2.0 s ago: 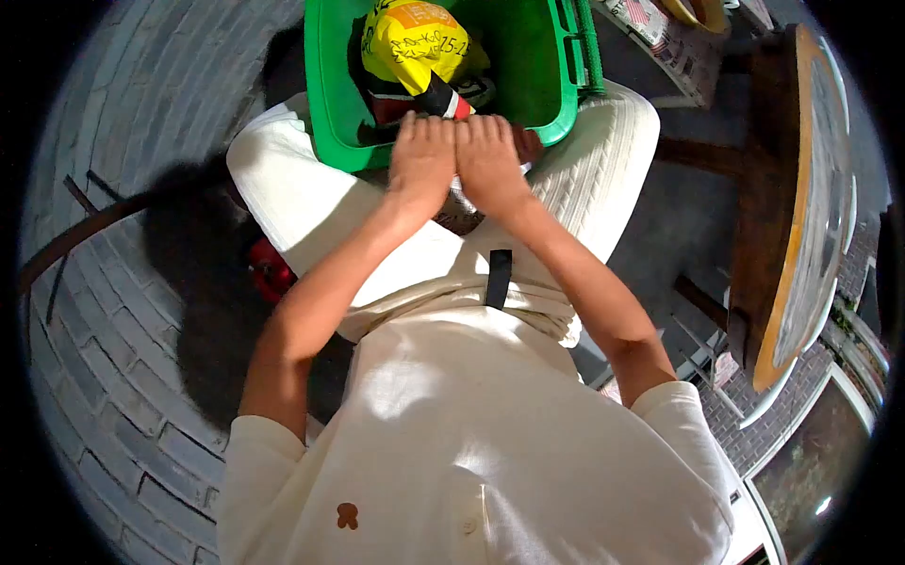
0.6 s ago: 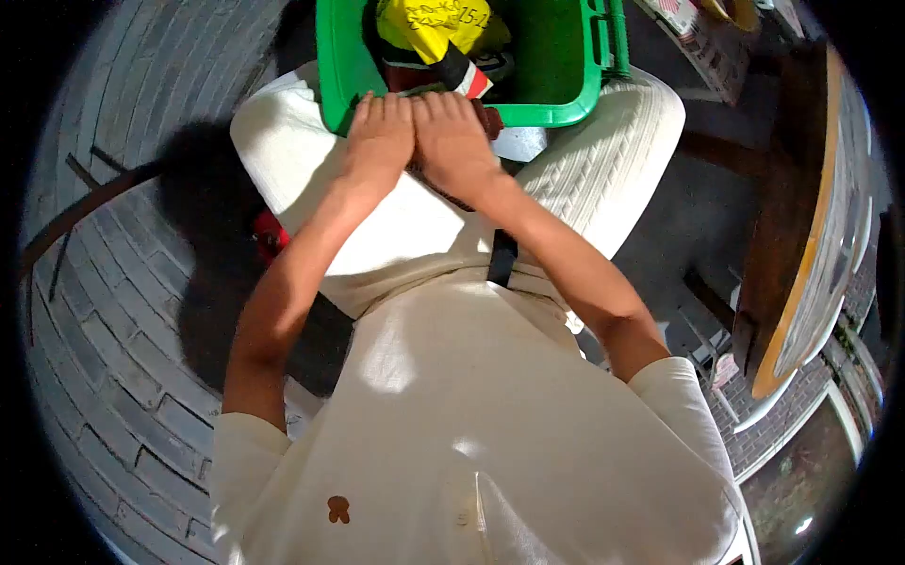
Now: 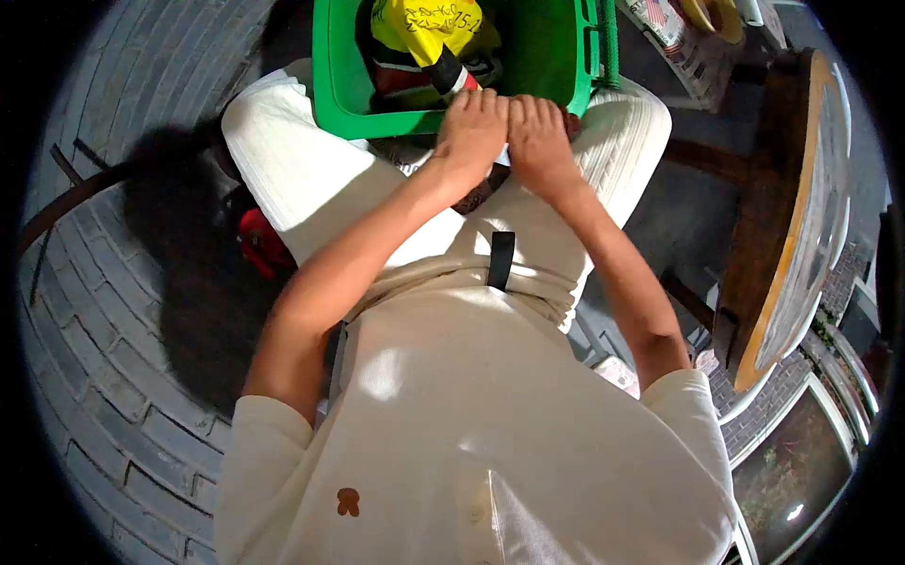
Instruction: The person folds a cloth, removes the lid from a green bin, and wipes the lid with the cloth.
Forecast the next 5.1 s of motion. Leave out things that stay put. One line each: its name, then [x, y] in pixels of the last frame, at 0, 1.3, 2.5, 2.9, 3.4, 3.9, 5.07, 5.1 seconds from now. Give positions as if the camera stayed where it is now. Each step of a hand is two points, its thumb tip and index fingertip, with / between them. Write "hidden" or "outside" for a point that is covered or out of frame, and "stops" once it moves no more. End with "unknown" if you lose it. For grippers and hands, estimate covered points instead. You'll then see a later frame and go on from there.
dark brown cloth: [566, 123] [443, 126] [413, 130] [429, 128] [509, 127] [454, 127] [486, 127] [491, 128]
left hand: [487, 123]/[494, 103] [357, 126]/[366, 98] [327, 124]/[345, 93] [343, 138]/[358, 93] [491, 118]/[497, 89] [361, 132]/[364, 103] [403, 125]/[407, 93] [406, 124]/[410, 91]
right hand: [514, 133]/[510, 103] [370, 147]/[377, 104] [338, 143]/[354, 96] [365, 141]/[368, 99] [518, 135]/[514, 98] [386, 135]/[389, 112] [425, 133]/[421, 99] [429, 132]/[424, 98]

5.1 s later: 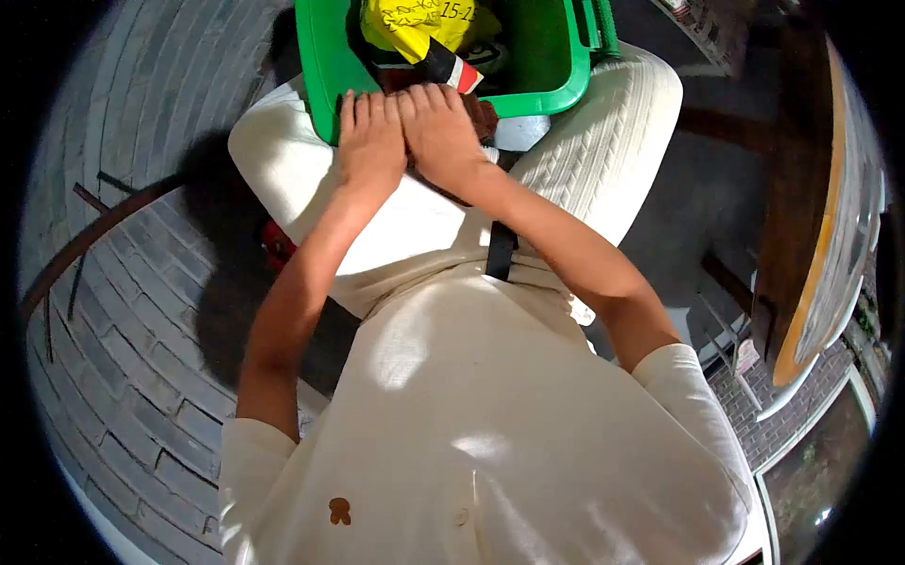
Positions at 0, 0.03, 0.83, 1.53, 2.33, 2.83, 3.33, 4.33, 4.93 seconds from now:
dark brown cloth: [478, 117] [483, 117] [512, 109] [573, 108] [475, 107] [468, 117] [458, 109] [451, 106] [471, 123]
left hand: [393, 126]/[393, 94] [396, 124]/[396, 92] [431, 113]/[433, 68] [503, 109]/[507, 67] [465, 126]/[464, 81] [454, 127]/[461, 82] [455, 130]/[451, 84] [448, 121]/[442, 70] [400, 132]/[403, 82]
right hand: [415, 131]/[405, 98] [419, 130]/[407, 97] [449, 132]/[449, 70] [520, 121]/[524, 68] [483, 145]/[478, 87] [468, 145]/[477, 85] [475, 154]/[471, 91] [465, 145]/[459, 77] [413, 152]/[415, 87]

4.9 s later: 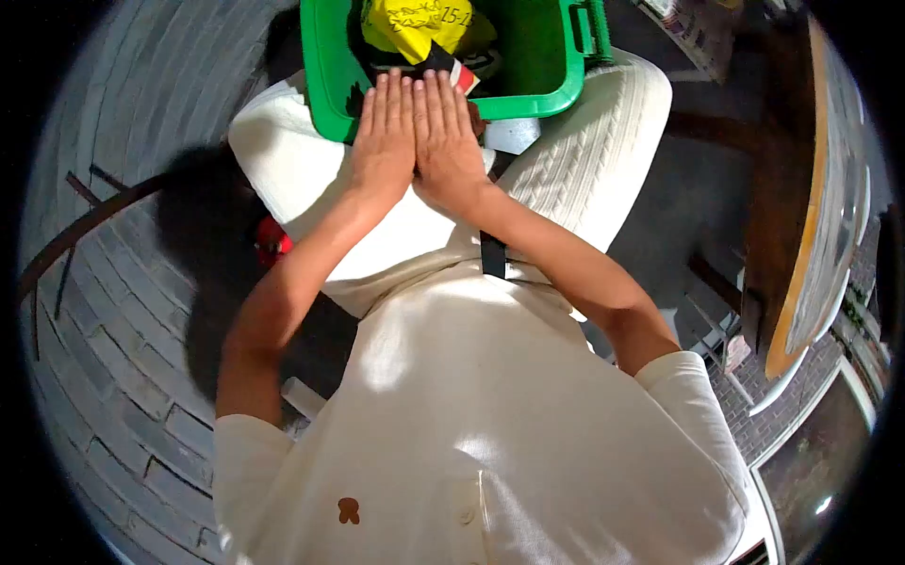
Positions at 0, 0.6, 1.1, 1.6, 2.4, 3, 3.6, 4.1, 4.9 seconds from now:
dark brown cloth: [472, 121] [465, 99] [420, 115] [469, 96] [472, 96] [510, 98] [553, 76] [497, 92] [541, 76]
left hand: [402, 129]/[407, 80] [505, 123]/[512, 76] [410, 145]/[408, 95] [510, 124]/[519, 77] [514, 118]/[518, 70] [502, 159]/[512, 105] [535, 128]/[551, 81] [471, 141]/[487, 96] [525, 113]/[535, 84]
right hand: [415, 149]/[420, 85] [518, 139]/[527, 81] [420, 161]/[421, 97] [525, 136]/[532, 83] [528, 137]/[534, 78] [521, 154]/[525, 98] [552, 120]/[561, 71] [486, 148]/[501, 91] [554, 126]/[551, 77]

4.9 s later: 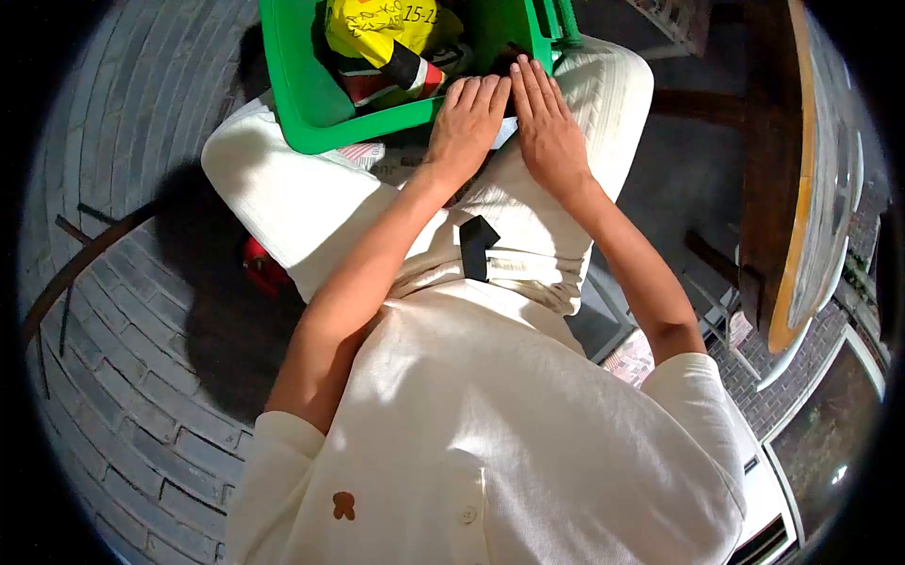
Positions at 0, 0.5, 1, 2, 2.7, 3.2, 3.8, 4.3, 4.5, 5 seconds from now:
dark brown cloth: [506, 68] [442, 145] [437, 139] [318, 82] [364, 109] [444, 51] [413, 67] [393, 38] [395, 24] [385, 50]
green plastic bin with hinged lid: [413, 62] [397, 65] [394, 61] [404, 36] [405, 37] [402, 37] [416, 42] [418, 33] [415, 22] [412, 14]
left hand: [493, 108]/[501, 77] [423, 152]/[449, 123] [405, 151]/[431, 115] [299, 79]/[327, 50] [341, 114]/[339, 89] [440, 52]/[428, 28] [400, 74]/[389, 47] [374, 29]/[365, 15] [375, 11]/outside [387, 56]/[356, 29]
right hand: [525, 118]/[517, 68] [456, 179]/[460, 125] [452, 149]/[447, 116] [319, 97]/[343, 67] [379, 88]/[361, 78] [466, 35]/[458, 20] [442, 49]/[440, 37] [416, 32]/[424, 18] [419, 7]/outside [433, 22]/[419, 13]

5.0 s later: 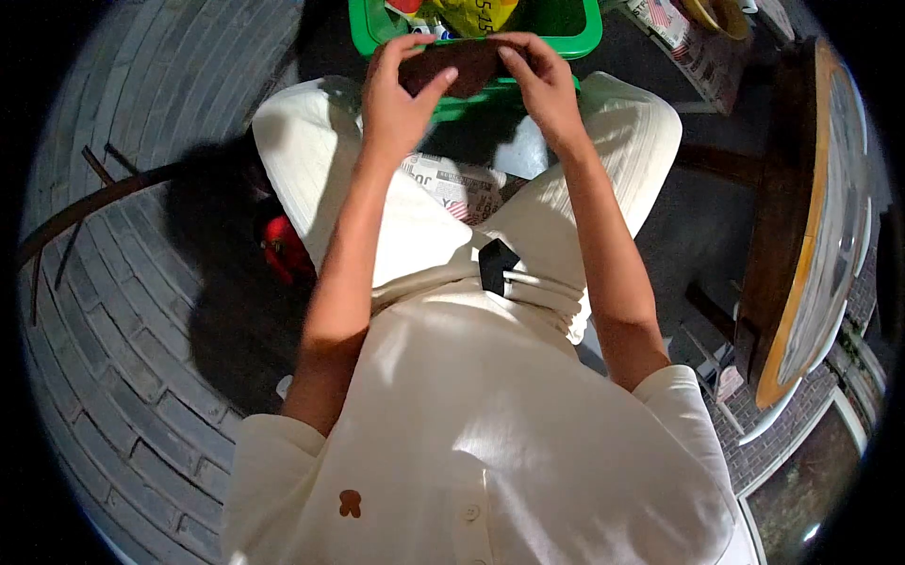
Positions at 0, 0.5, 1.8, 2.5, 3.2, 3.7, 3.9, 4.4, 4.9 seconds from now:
dark brown cloth: [452, 66] [466, 145] [449, 111] [455, 97] [456, 82] [553, 77] [526, 77] [532, 80] [463, 78]
left hand: [454, 72]/[430, 40] [435, 122]/[436, 120] [421, 100]/[430, 87] [447, 83]/[451, 60] [450, 79]/[453, 62] [539, 72]/[555, 51] [498, 76]/[530, 54] [505, 74]/[536, 53] [451, 72]/[465, 56]
right hand: [500, 50]/[488, 39] [496, 134]/[482, 122] [484, 93]/[464, 77] [488, 91]/[466, 57] [475, 89]/[463, 57] [577, 93]/[565, 55] [552, 93]/[538, 56] [565, 100]/[548, 54] [489, 99]/[479, 57]

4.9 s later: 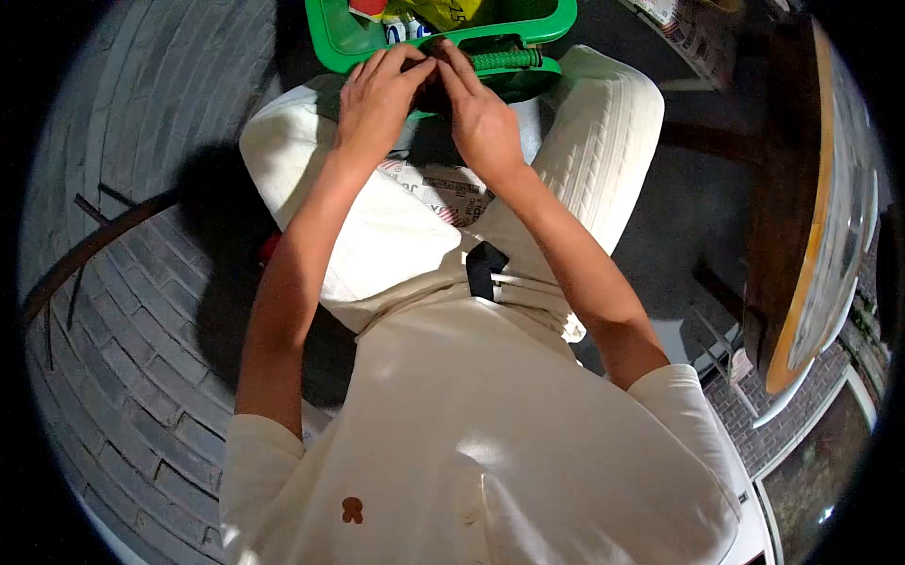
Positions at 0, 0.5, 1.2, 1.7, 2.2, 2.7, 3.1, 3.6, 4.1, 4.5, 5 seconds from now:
dark brown cloth: [430, 85] [519, 72] [513, 78] [425, 91] [510, 73] [507, 76] [460, 75] [514, 74] [454, 79] [499, 62] [504, 63]
left hand: [415, 80]/[429, 61] [497, 65]/[523, 45] [505, 66]/[515, 48] [423, 79]/[427, 66] [512, 60]/[516, 48] [492, 71]/[508, 47] [449, 73]/[462, 55] [499, 58]/[508, 47] [429, 78]/[442, 55] [471, 78]/[501, 56] [479, 76]/[502, 55]
right hand: [460, 103]/[444, 61] [551, 96]/[528, 47] [545, 97]/[527, 52] [455, 115]/[436, 67] [534, 103]/[524, 50] [542, 100]/[520, 46] [484, 78]/[467, 42] [533, 70]/[520, 38] [472, 86]/[454, 65] [516, 95]/[503, 64] [521, 84]/[507, 62]

